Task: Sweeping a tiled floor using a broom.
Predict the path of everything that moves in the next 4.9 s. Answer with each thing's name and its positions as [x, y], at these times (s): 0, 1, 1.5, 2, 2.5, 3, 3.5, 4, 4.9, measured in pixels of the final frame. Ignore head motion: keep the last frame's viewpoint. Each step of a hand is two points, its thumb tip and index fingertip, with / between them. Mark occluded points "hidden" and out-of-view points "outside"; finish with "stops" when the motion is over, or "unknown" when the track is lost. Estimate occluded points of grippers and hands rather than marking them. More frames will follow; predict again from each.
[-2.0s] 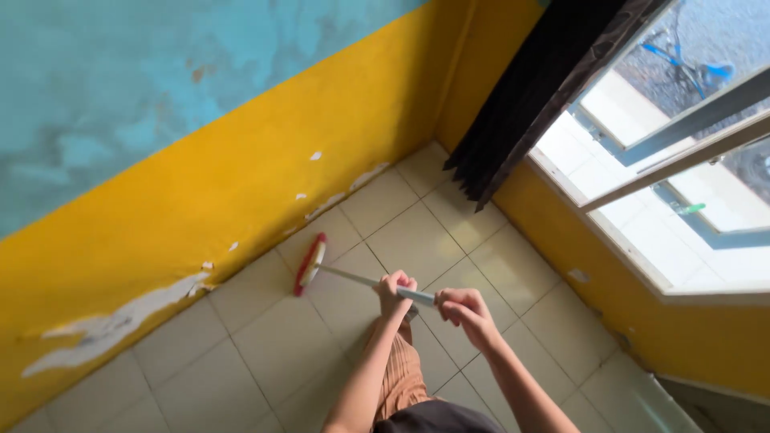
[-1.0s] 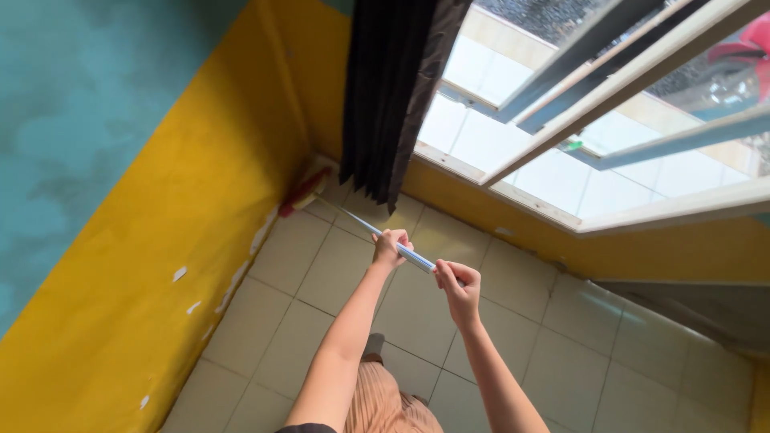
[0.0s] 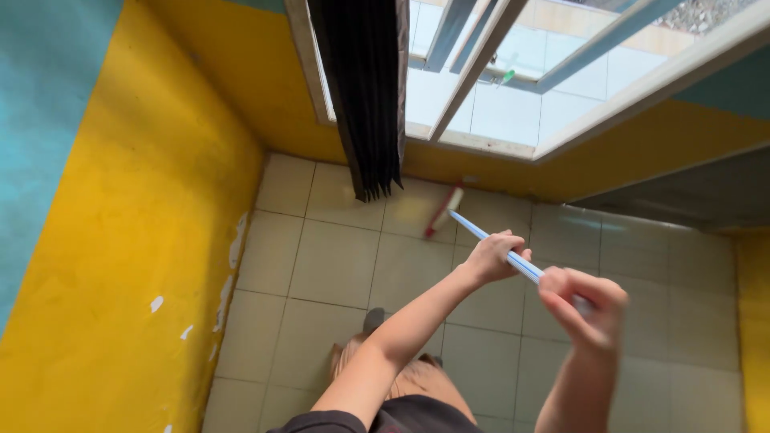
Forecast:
broom with red bristles and light blue handle: [473, 229] [440, 311] [536, 342] [405, 410] outside outside outside outside outside
left hand: [528, 253]/[511, 257] [488, 320]/[470, 320] [556, 353]/[546, 352] [463, 387]/[454, 396] [481, 414]/[466, 420] outside outside outside outside
right hand: [549, 296]/[562, 307] [528, 357]/[531, 376] outside outside outside outside outside outside outside

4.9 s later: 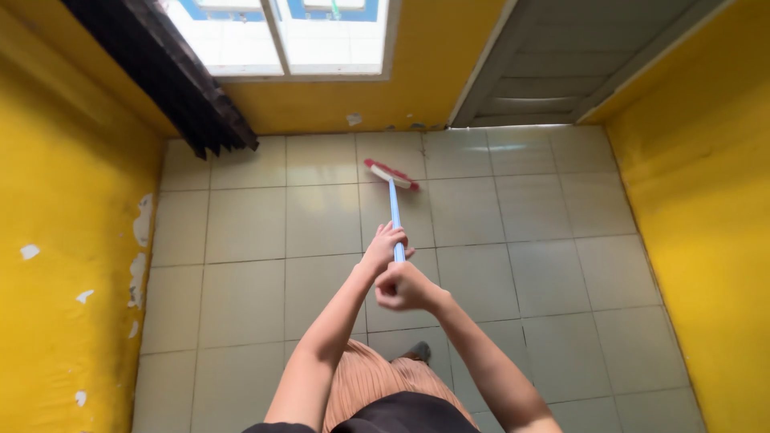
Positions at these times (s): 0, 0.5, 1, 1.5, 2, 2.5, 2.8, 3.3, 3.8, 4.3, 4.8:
broom with red bristles and light blue handle: [395, 210] [403, 227] [405, 161] [399, 131] [402, 143] [404, 144] [413, 123] [440, 170] [454, 131] [568, 181] [582, 165]
left hand: [410, 249]/[401, 246] [418, 274]/[407, 272] [433, 210]/[423, 212] [417, 187]/[406, 189] [417, 196]/[406, 199] [428, 190]/[416, 194] [438, 178]/[422, 177] [474, 218]/[465, 210] [476, 182]/[467, 175] [601, 240]/[595, 233] [594, 215]/[586, 212]
right hand: [381, 291]/[395, 293] [391, 311]/[398, 311] [402, 227]/[425, 229] [383, 196]/[396, 199] [390, 206]/[399, 206] [402, 195]/[416, 197] [408, 183]/[424, 186] [476, 171]/[483, 182] [493, 162]/[493, 172] [686, 209]/[676, 207] [684, 198]/[674, 206]

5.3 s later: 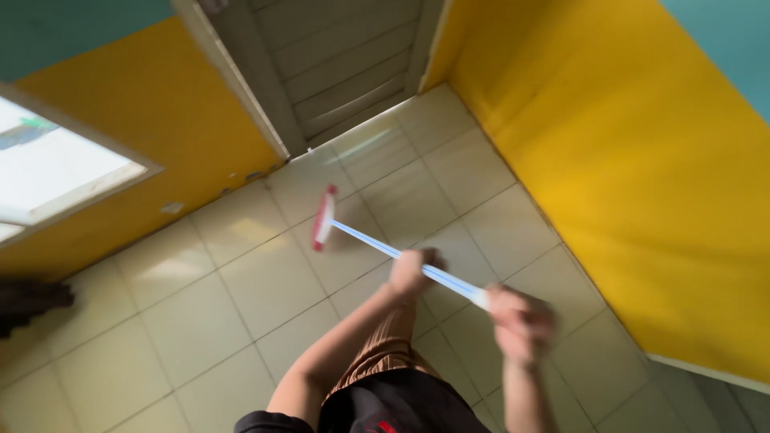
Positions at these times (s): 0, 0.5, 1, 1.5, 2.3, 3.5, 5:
broom with red bristles and light blue handle: [383, 247] [551, 231] [457, 196] [367, 188] [476, 135] [431, 72] [380, 106]
left hand: [442, 264]/[436, 266] [576, 268]/[573, 263] [495, 210]/[486, 213] [416, 185]/[412, 191] [513, 150]/[507, 150] [464, 72]/[457, 73] [414, 93]/[410, 91]
right hand: [513, 319]/[513, 327] [570, 260]/[570, 256] [550, 207]/[553, 225] [467, 190]/[480, 206] [507, 144]/[516, 149] [470, 9]/[485, 14] [438, 6]/[452, 20]

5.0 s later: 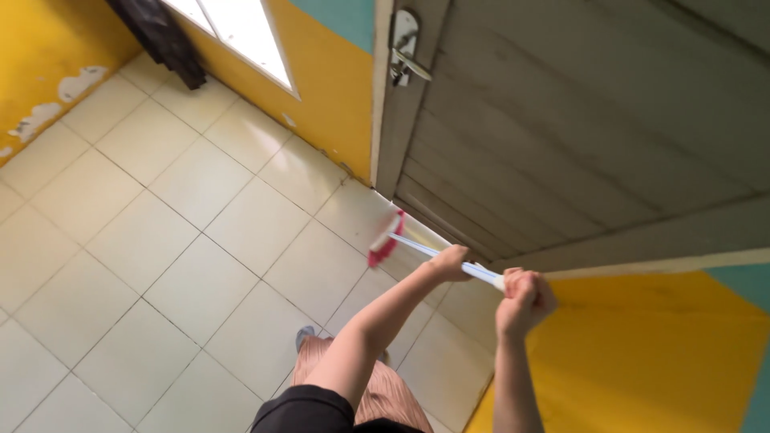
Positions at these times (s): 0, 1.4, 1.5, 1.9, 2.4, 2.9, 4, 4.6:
broom with red bristles and light blue handle: [425, 249] [308, 307] [300, 296] [289, 349] [203, 383] outside [83, 316] outside
left hand: [474, 273]/[474, 267] [353, 325]/[354, 319] [347, 320]/[347, 317] [339, 371]/[338, 369] [291, 398]/[287, 388] outside [172, 292]/[172, 290] [103, 361]/[107, 359]
right hand: [527, 274]/[521, 296] [330, 385]/[329, 395] [321, 380]/[321, 389] outside outside outside [21, 396]/[59, 393] [34, 377]/[46, 401]

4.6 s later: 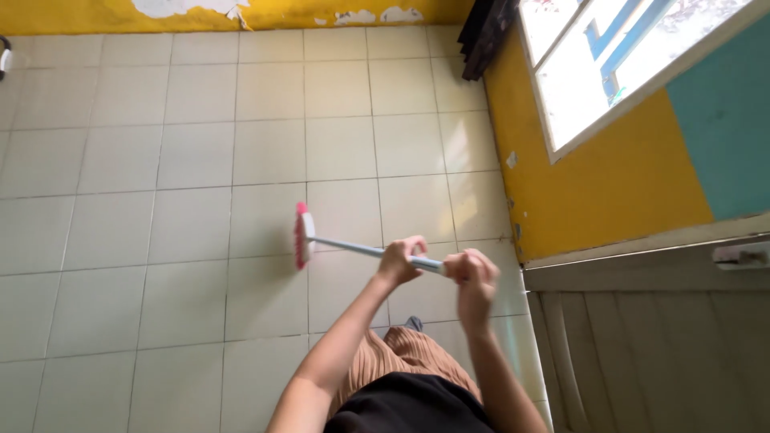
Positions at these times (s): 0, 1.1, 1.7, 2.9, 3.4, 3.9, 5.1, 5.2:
broom with red bristles and light blue handle: [363, 249] [499, 241] [304, 284] [12, 368] [10, 291] outside outside outside
left hand: [417, 254]/[421, 256] [505, 269]/[504, 269] [367, 275]/[361, 271] [107, 318]/[101, 310] [82, 241]/[84, 233] [28, 207]/[31, 202] outside outside
right hand: [471, 254]/[462, 275] [474, 296]/[486, 310] [335, 289]/[343, 298] [0, 380]/[1, 385] outside outside outside outside

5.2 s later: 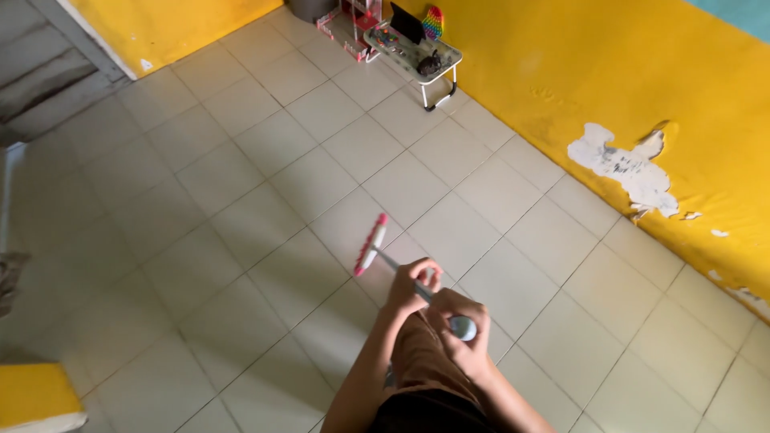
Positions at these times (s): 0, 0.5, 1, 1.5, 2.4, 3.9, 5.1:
broom with red bristles and light blue handle: [396, 267] [381, 184] [421, 87] [476, 34] [502, 63] [489, 231] [439, 300]
left hand: [437, 278]/[438, 277] [418, 197]/[417, 194] [448, 120]/[449, 117] [491, 75]/[491, 76] [501, 114]/[503, 114] [462, 250]/[470, 245] [387, 355]/[392, 353]
right hand: [436, 319]/[437, 321] [433, 179]/[437, 189] [459, 101]/[460, 105] [487, 44]/[490, 44] [511, 56]/[511, 60] [461, 168]/[448, 176] [414, 345]/[402, 330]

